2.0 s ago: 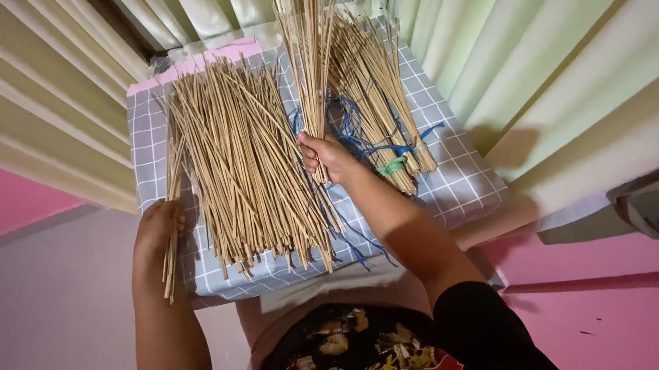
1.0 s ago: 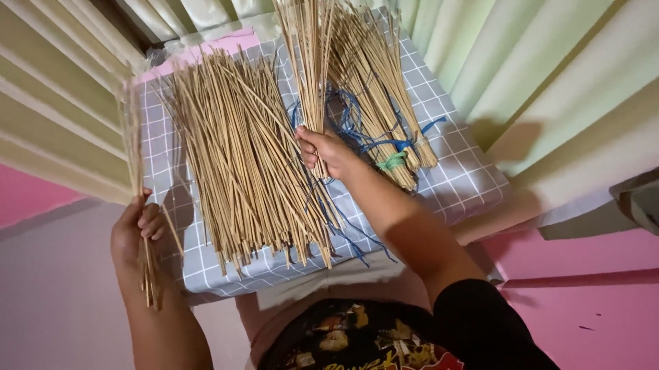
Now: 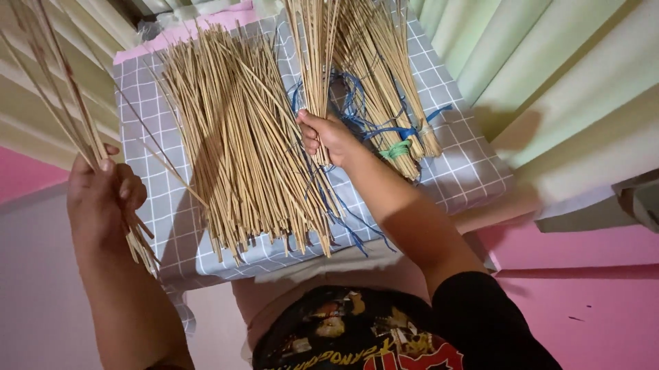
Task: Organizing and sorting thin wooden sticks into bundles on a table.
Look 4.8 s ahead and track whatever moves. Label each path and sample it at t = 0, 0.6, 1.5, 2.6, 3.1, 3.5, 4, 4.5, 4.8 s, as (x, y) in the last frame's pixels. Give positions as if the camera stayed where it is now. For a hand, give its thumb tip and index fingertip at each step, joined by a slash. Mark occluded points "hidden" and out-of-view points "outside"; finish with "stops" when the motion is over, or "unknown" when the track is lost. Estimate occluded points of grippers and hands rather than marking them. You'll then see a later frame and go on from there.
thick untied bundle of wooden sticks: (315, 64) (315, 66) (320, 67) (312, 59) (308, 76) (306, 87) (337, 76) (316, 85) (331, 83)
small handful of thin wooden sticks: (91, 144) (122, 113) (60, 208) (225, 105) (262, 112) (259, 115) (256, 110) (267, 120) (265, 122)
left hand: (109, 161)/(111, 149) (159, 144)/(159, 132) (4, 183)/(29, 183) (232, 120)/(240, 123) (269, 136)/(271, 139) (269, 135)/(271, 141) (261, 134)/(262, 144) (281, 150)/(279, 154) (275, 150)/(273, 159)
right hand: (301, 112)/(299, 124) (303, 114)/(300, 127) (305, 114)/(303, 126) (294, 110)/(292, 116) (283, 127)/(284, 126) (283, 125)/(286, 130) (316, 105)/(310, 113) (290, 123)/(293, 133) (301, 121)/(298, 125)

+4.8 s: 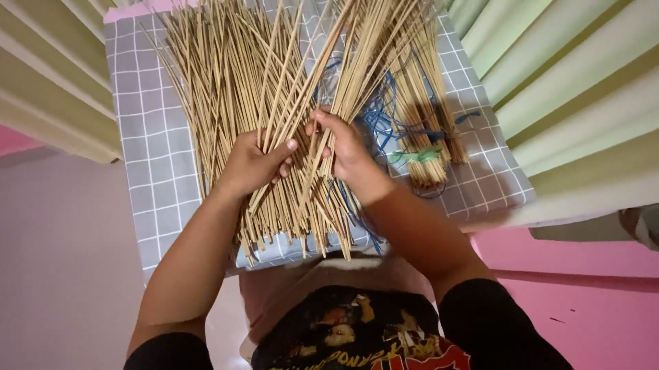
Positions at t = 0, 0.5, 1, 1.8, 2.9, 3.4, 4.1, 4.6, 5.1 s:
thick untied bundle of wooden sticks: (354, 74) (338, 80) (345, 80) (349, 79) (350, 77) (349, 83) (354, 84) (356, 85) (371, 74)
small handful of thin wooden sticks: (280, 111) (277, 117) (280, 111) (280, 110) (277, 112) (283, 116) (281, 112) (283, 113) (266, 98)
left hand: (289, 143)/(286, 152) (295, 150)/(285, 154) (295, 143)/(287, 150) (295, 141)/(286, 151) (294, 140)/(289, 155) (297, 143)/(282, 169) (293, 138)/(282, 166) (295, 137)/(287, 169) (277, 123)/(286, 142)
right hand: (318, 112)/(314, 116) (305, 131)/(306, 120) (304, 120)/(305, 122) (306, 114)/(308, 115) (313, 115)/(314, 117) (311, 112)/(315, 115) (317, 108)/(314, 107) (318, 110)/(311, 112) (331, 100)/(321, 108)

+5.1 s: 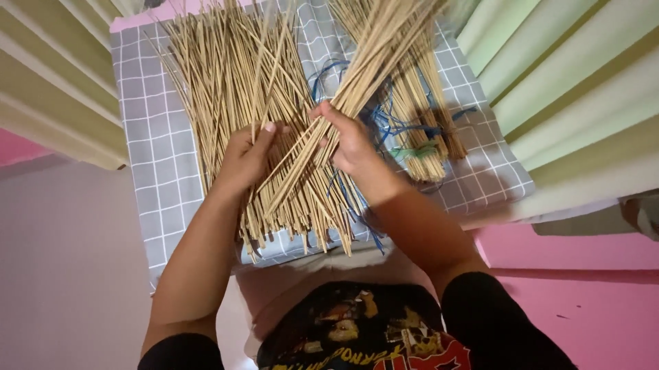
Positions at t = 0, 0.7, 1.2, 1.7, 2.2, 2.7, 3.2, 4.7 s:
thick untied bundle of wooden sticks: (362, 78) (486, 22) (425, 38) (238, 39) (206, 79) (227, 78) (263, 66) (373, 80)
left hand: (273, 127)/(283, 145) (276, 130)/(262, 108) (283, 139)/(278, 124) (310, 162)/(288, 119) (253, 56)/(259, 82) (298, 69)/(288, 91) (341, 87)/(335, 103) (219, 157)/(217, 162)
right hand: (326, 104)/(316, 112) (447, 21)/(440, 23) (377, 144)/(386, 142) (327, 118)/(329, 105) (324, 134)/(316, 117) (314, 154)/(305, 124) (310, 156)/(310, 135) (348, 96)/(349, 109)

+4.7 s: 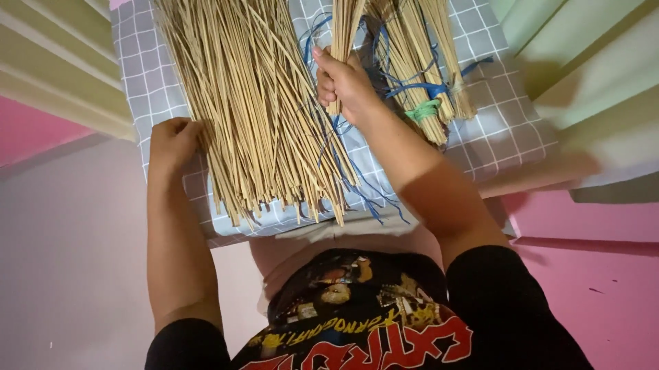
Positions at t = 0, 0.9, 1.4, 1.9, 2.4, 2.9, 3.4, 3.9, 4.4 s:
thick untied bundle of wooden sticks: (344, 31) (345, 26) (345, 21) (348, 18) (347, 18) (356, 19) (360, 13) stops
small handful of thin wooden sticks: hidden (176, 115) (152, 112) (118, 109) (243, 64) (306, 72) (289, 66) (304, 66) (307, 71)
left hand: (199, 125)/(200, 130) (178, 128)/(185, 124) (152, 121)/(153, 122) (119, 123)/(127, 107) (247, 72)/(262, 64) (308, 81)/(316, 91) (292, 74)/(300, 88) (308, 72)/(312, 95) (315, 79)/(313, 103)
right hand: (317, 53)/(320, 67) (318, 51)/(321, 65) (317, 52)/(319, 66) (318, 50)/(321, 65) (317, 60)/(309, 69) (319, 50)/(324, 61) (322, 46)/(325, 50) (323, 41)/(321, 47) (325, 42)/(325, 38)

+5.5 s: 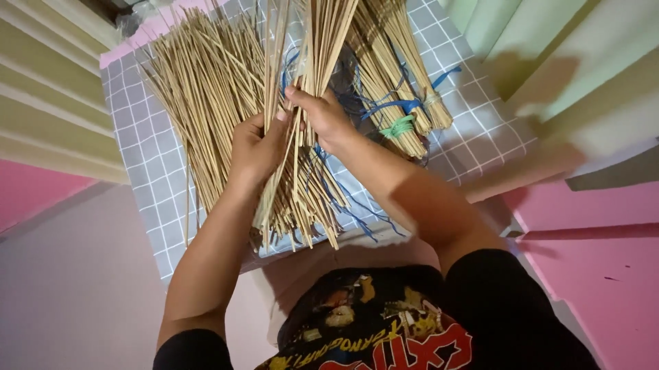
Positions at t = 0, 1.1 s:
thick untied bundle of wooden sticks: (319, 57) (326, 44)

